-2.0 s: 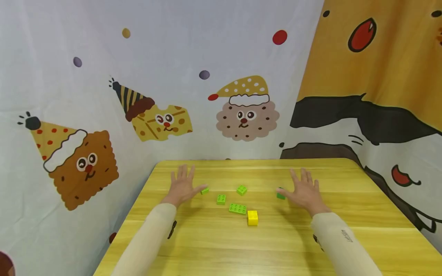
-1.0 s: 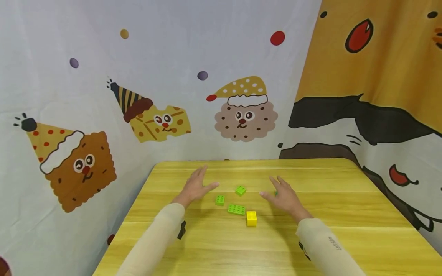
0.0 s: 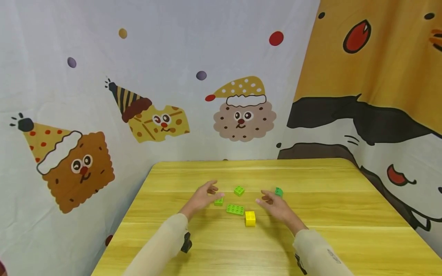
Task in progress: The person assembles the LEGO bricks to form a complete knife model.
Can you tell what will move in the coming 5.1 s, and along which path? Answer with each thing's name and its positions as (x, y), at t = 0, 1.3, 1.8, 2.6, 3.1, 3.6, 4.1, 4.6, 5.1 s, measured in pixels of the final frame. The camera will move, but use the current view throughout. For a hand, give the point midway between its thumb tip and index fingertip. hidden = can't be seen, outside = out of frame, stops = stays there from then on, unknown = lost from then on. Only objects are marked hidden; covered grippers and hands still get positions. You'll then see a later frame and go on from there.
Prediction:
left hand: (221, 187) (228, 204) (229, 205) (233, 209) (233, 213) (230, 212) (230, 205) (234, 204) (240, 209)
right hand: (261, 196) (254, 216) (254, 219) (254, 217) (254, 216) (253, 217) stops

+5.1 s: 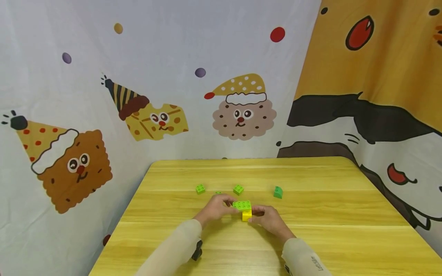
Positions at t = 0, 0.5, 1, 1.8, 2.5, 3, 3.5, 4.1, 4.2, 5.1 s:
left hand: (240, 208) (244, 212) (244, 212) (242, 211) (242, 210) (236, 204) (219, 188) (197, 184) (197, 185) (200, 189)

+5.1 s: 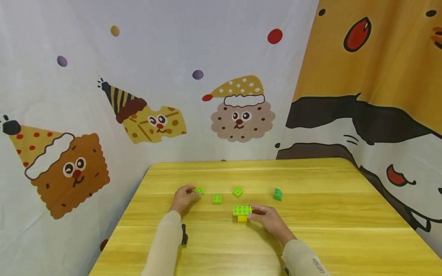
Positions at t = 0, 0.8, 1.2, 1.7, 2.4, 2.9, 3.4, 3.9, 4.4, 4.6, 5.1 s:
small lime green square brick: (199, 191) (198, 189) (200, 183) (209, 181) (222, 183) (231, 190) (237, 197) (240, 201) (241, 203) stops
left hand: (199, 192) (198, 191) (201, 185) (210, 182) (223, 185) (232, 192) (238, 199) (242, 204) (242, 206) stops

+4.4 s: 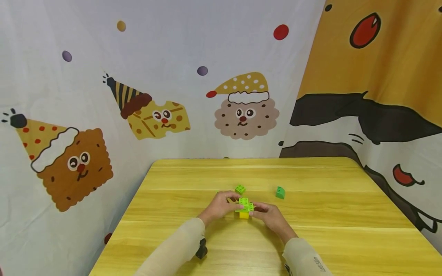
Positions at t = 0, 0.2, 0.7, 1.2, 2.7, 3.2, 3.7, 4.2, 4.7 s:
left hand: (245, 204) (246, 205) (246, 205) (246, 207) (231, 191) (219, 190) (219, 195) stops

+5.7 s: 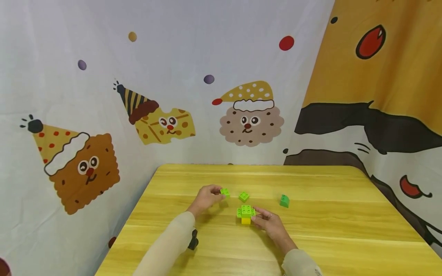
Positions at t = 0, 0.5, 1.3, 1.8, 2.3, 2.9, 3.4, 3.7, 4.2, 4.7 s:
small lime green square brick: (225, 192) (231, 190) (242, 194) (245, 199) (246, 204) stops
left hand: (226, 193) (232, 193) (243, 196) (246, 201) (247, 205) stops

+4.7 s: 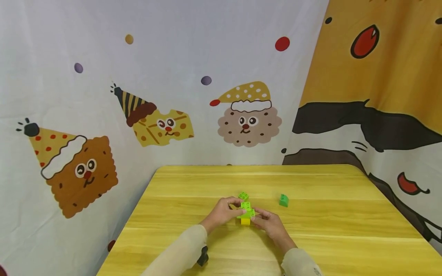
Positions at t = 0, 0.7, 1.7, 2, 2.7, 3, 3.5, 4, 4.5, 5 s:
small lime green square brick: (243, 196) (243, 196) (243, 196) (243, 196) (243, 196) (243, 197) (239, 196) (235, 193) (232, 193) (229, 188)
left hand: (247, 208) (239, 207) (236, 196) (240, 195) (244, 196) (244, 198) (240, 198) (236, 196) (233, 194) (231, 190)

